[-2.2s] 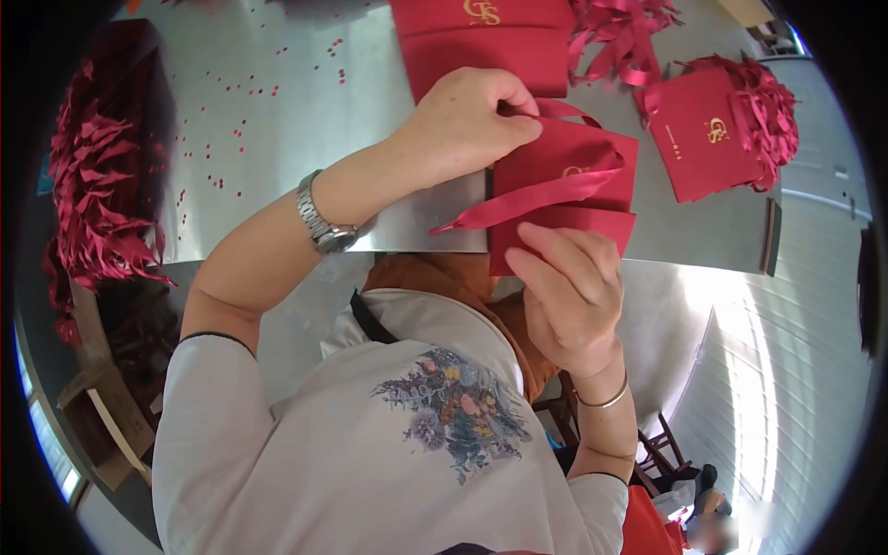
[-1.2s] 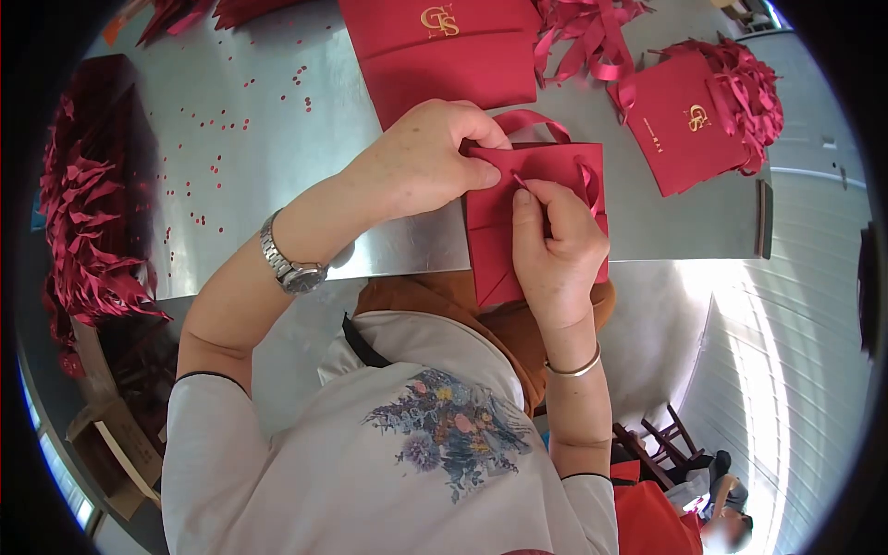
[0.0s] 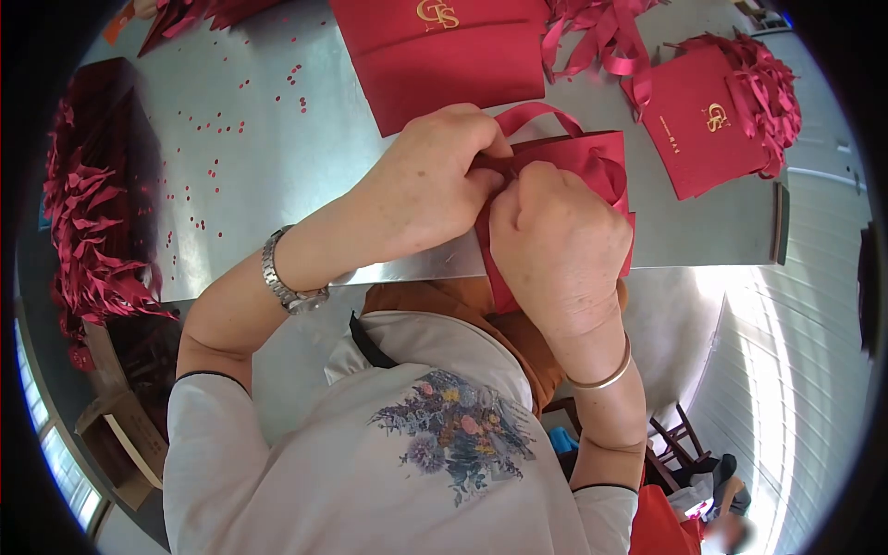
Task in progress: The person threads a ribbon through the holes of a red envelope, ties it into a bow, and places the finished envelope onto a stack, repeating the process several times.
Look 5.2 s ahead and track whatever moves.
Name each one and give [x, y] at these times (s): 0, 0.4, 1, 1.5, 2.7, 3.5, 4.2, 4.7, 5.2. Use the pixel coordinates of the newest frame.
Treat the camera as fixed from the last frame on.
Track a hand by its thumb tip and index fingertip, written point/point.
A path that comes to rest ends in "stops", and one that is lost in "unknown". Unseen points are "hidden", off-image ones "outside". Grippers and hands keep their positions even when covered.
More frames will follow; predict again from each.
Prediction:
red paper gift bag with gold logo: [555, 216] [546, 226] [535, 227] [522, 235] [551, 222] [555, 210] [547, 213] [538, 218] [533, 216]
red satin ribbon: [602, 173] [608, 186] [599, 180] [558, 129] [597, 169] [581, 135] [593, 157] stops
right hand: [525, 188]/[533, 207] [537, 200]/[539, 204] [528, 195]/[529, 196] [530, 189]/[527, 191] [517, 204]/[528, 209] [523, 186]/[533, 193] [518, 174]/[529, 191] [532, 174]/[545, 188] [524, 174]/[528, 176]

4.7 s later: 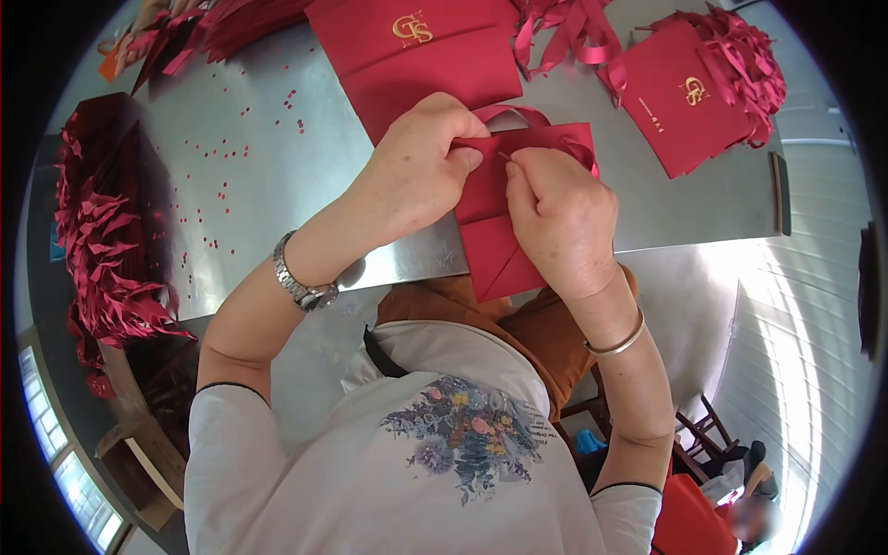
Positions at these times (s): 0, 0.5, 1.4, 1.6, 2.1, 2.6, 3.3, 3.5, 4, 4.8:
red paper gift bag with gold logo: [527, 208] [521, 206] [521, 210] [524, 203] [542, 196] [552, 214] [562, 167] [552, 160] [545, 171] [546, 183]
red satin ribbon: [577, 150] [568, 143] [517, 111] [522, 103] [556, 106] [561, 128] [569, 112] [579, 146] [550, 151] [541, 160]
left hand: [470, 155]/[476, 138] [470, 155]/[474, 142] [468, 164]/[475, 152] [468, 161]/[475, 150] [485, 161]/[492, 148] [501, 157]/[509, 154] [466, 126]/[477, 119] [452, 127]/[464, 120] [410, 128]/[418, 125] [426, 164]/[432, 158]
right hand: [516, 167]/[530, 178] [507, 167]/[511, 168] [504, 175]/[511, 176] [502, 160]/[505, 169] [514, 163]/[528, 157] [518, 184]/[542, 161] [520, 240]/[522, 201] [556, 231]/[618, 185] [563, 217]/[595, 178] [556, 178]/[564, 181]

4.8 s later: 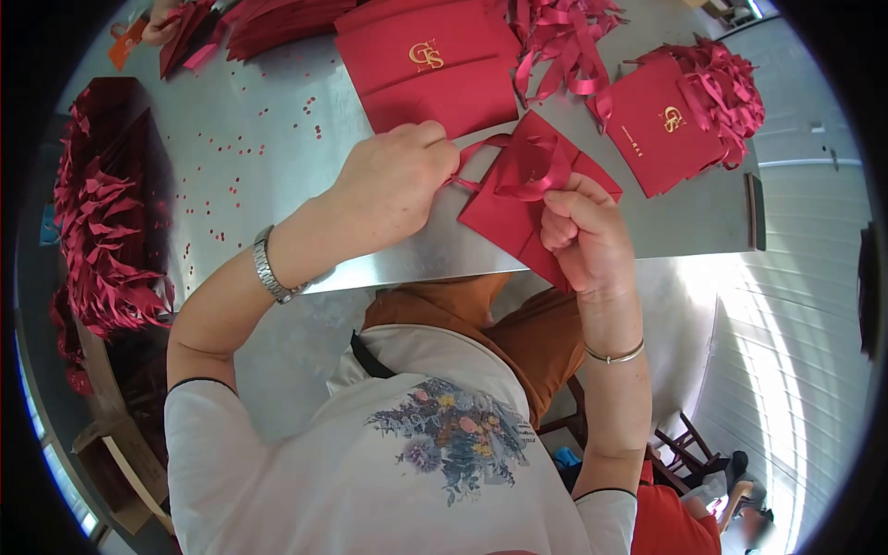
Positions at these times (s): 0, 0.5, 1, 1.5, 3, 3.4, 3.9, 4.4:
red paper gift bag with gold logo: [538, 197] [537, 193] [546, 188] [558, 200] [573, 262] [568, 169] [479, 187] [467, 189]
red satin ribbon: [534, 178] [458, 174] [504, 166] [514, 162] [578, 206] [492, 117] [485, 79] [479, 99]
red satin ribbon: hidden hidden hidden hidden hidden hidden [624, 107] [607, 95]
left hand: [434, 176]/[439, 170] [341, 155]/[343, 143] [472, 186]/[473, 161] [505, 166]/[500, 124] [565, 217]/[582, 189] [475, 135]/[456, 75] [479, 162]/[498, 132] [468, 137]/[472, 97]
right hand: [547, 193]/[554, 196] [548, 187]/[537, 176] [524, 250]/[523, 239] [498, 280]/[502, 275] [602, 171]/[586, 171] [611, 253]/[614, 213] [562, 212]/[560, 168] [608, 138]/[605, 131]

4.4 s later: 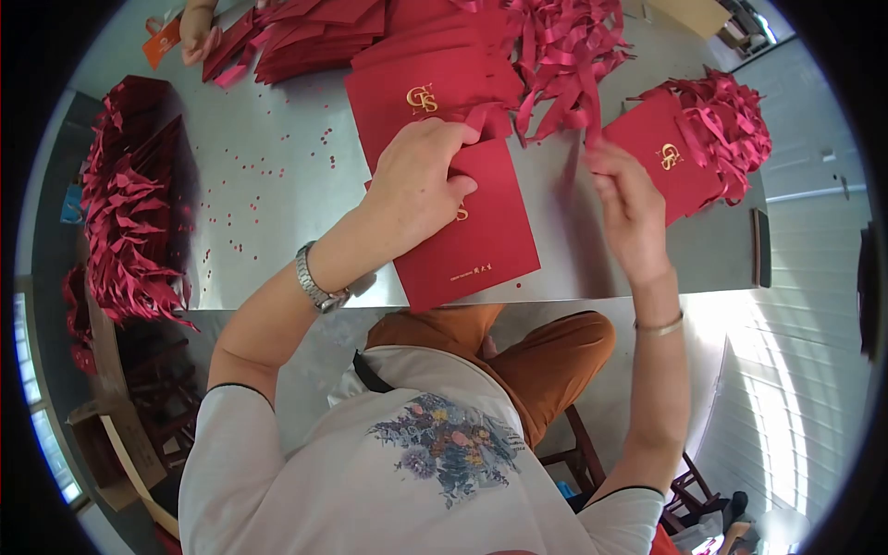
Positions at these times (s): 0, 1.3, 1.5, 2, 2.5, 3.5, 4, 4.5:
red paper gift bag with gold logo: [461, 225] [452, 258] [452, 256] [455, 253] [466, 262] [475, 253] [491, 254] [554, 225]
red satin ribbon: [483, 118] [483, 118] [483, 118] [483, 118] [483, 118] [483, 118] [483, 118] [527, 138]
red satin ribbon: [592, 136] [519, 167] [517, 162] [524, 161] [543, 157] [505, 217] [556, 251] [603, 290]
left hand: [464, 176]/[468, 139] [459, 199]/[464, 185] [458, 197]/[465, 185] [458, 197]/[469, 183] [464, 199]/[482, 196] [378, 170]/[381, 141] [428, 249]/[416, 222] [490, 194]/[479, 175]
right hand: [596, 177]/[594, 171] [486, 203]/[490, 198] [479, 200]/[483, 198] [476, 198]/[480, 197] [480, 214]/[498, 212] [495, 230]/[518, 209] [583, 268]/[600, 250] [613, 349]/[619, 315]

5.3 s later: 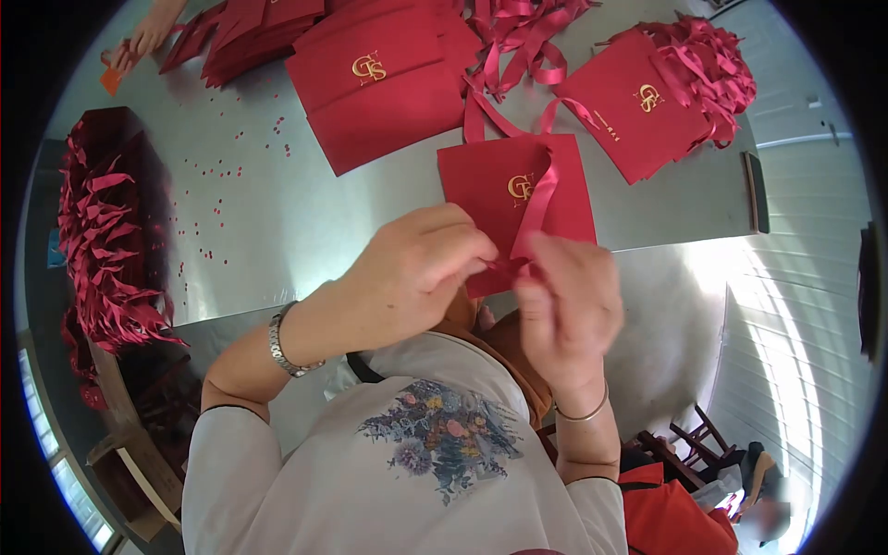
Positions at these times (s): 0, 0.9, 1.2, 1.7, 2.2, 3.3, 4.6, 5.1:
red paper gift bag with gold logo: [516, 211] [528, 218] [530, 220] [516, 228] [509, 229] [520, 235] stops
red satin ribbon: [536, 215] [570, 205] [562, 181] [556, 179] [550, 179] [565, 195] stops
left hand: [468, 259]/[486, 251] [488, 169]/[483, 141] [486, 182]/[489, 165] [477, 189]/[478, 180] [466, 203]/[478, 185] [483, 194]/[476, 181] stops
right hand: [520, 274]/[536, 241] [594, 242]/[586, 234] [570, 178]/[557, 174] [510, 199]/[514, 194] [499, 200]/[506, 198] [495, 207]/[501, 203] stops

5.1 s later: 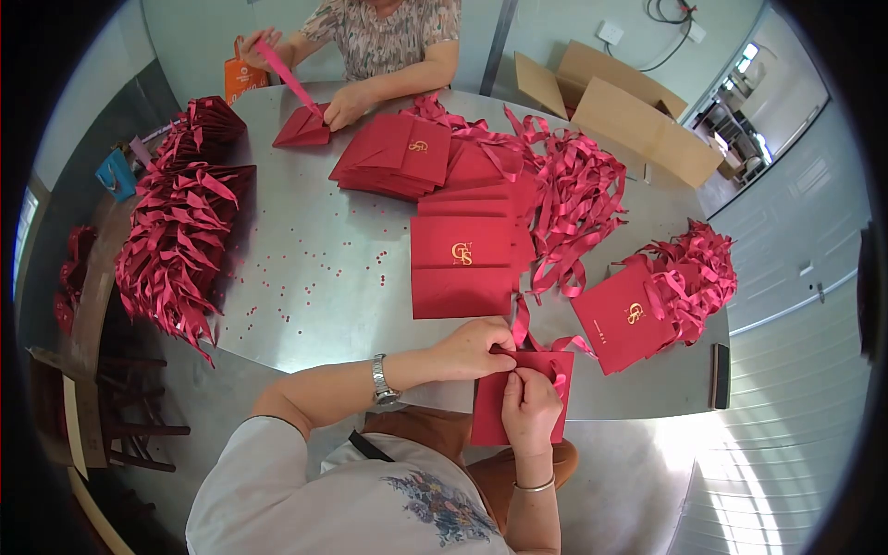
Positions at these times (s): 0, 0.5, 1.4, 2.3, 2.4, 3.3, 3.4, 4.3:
red paper gift bag with gold logo: [522, 397] [521, 397] [518, 391] [515, 386] [517, 387] [531, 391] [531, 389] [530, 379]
red satin ribbon: [559, 376] [558, 375] [555, 374] [511, 354] [513, 355] [525, 362] [520, 364] [519, 351]
left hand: [508, 364]/[506, 354] [507, 365]/[505, 354] [501, 362]/[501, 353] [485, 356]/[499, 350] [487, 356]/[503, 349] [507, 355]/[516, 354] [506, 356]/[513, 355] [485, 268]/[490, 264]
right hand: [512, 376]/[517, 375] [512, 374]/[516, 372] [513, 367]/[517, 371] [510, 354]/[511, 363] [507, 360]/[513, 366] [508, 368]/[529, 359] [504, 371]/[525, 361] [512, 416]/[573, 384]

